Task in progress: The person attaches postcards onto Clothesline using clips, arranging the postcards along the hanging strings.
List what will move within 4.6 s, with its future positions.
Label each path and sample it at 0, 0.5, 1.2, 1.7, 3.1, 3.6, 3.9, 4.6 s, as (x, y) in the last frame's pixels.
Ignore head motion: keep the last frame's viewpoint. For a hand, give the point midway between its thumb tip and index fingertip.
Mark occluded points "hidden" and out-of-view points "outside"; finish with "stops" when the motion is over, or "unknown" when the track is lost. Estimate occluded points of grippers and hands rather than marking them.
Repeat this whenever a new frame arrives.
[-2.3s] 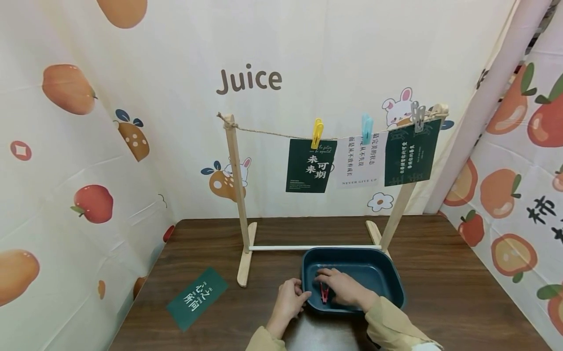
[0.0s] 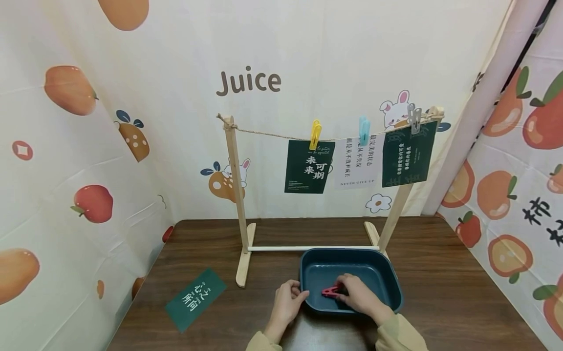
red clothespin: (332, 292) (336, 285) (345, 284) (346, 289) stops
left hand: (305, 291) (290, 289) (253, 289) (221, 285) (197, 294) (197, 293) (197, 294) (192, 292)
right hand: (336, 295) (340, 290) (348, 288) (351, 294) stops

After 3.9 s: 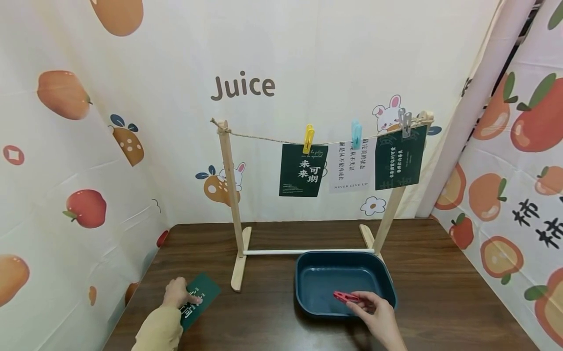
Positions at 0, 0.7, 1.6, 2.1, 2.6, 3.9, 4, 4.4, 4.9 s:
red clothespin: (346, 297) (345, 294) (342, 275) (339, 254) (335, 238) (315, 196) (313, 192) (307, 183) (298, 170)
green postcard with white text 心之所向: (191, 303) (190, 303) (186, 300) (185, 289) (195, 276) (214, 249) (215, 246) (224, 234) (231, 223)
left hand: (191, 299) (186, 297) (178, 287) (177, 280) (185, 270) (201, 247) (204, 243) (210, 232) (217, 220)
right hand: (350, 302) (349, 299) (348, 279) (345, 257) (340, 240) (318, 195) (316, 192) (309, 182) (301, 169)

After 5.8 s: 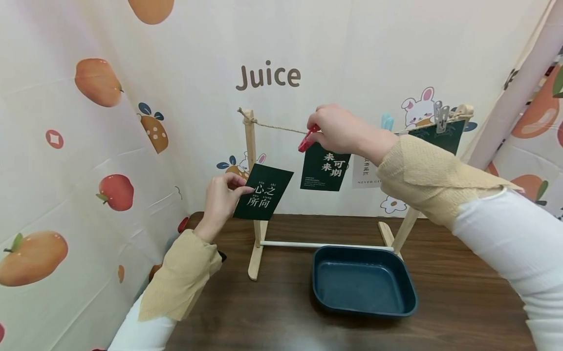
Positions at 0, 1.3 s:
red clothespin: (309, 139) (291, 111)
green postcard with white text 心之所向: (262, 192) (269, 171)
left hand: (248, 188) (250, 165)
right hand: (308, 136) (292, 104)

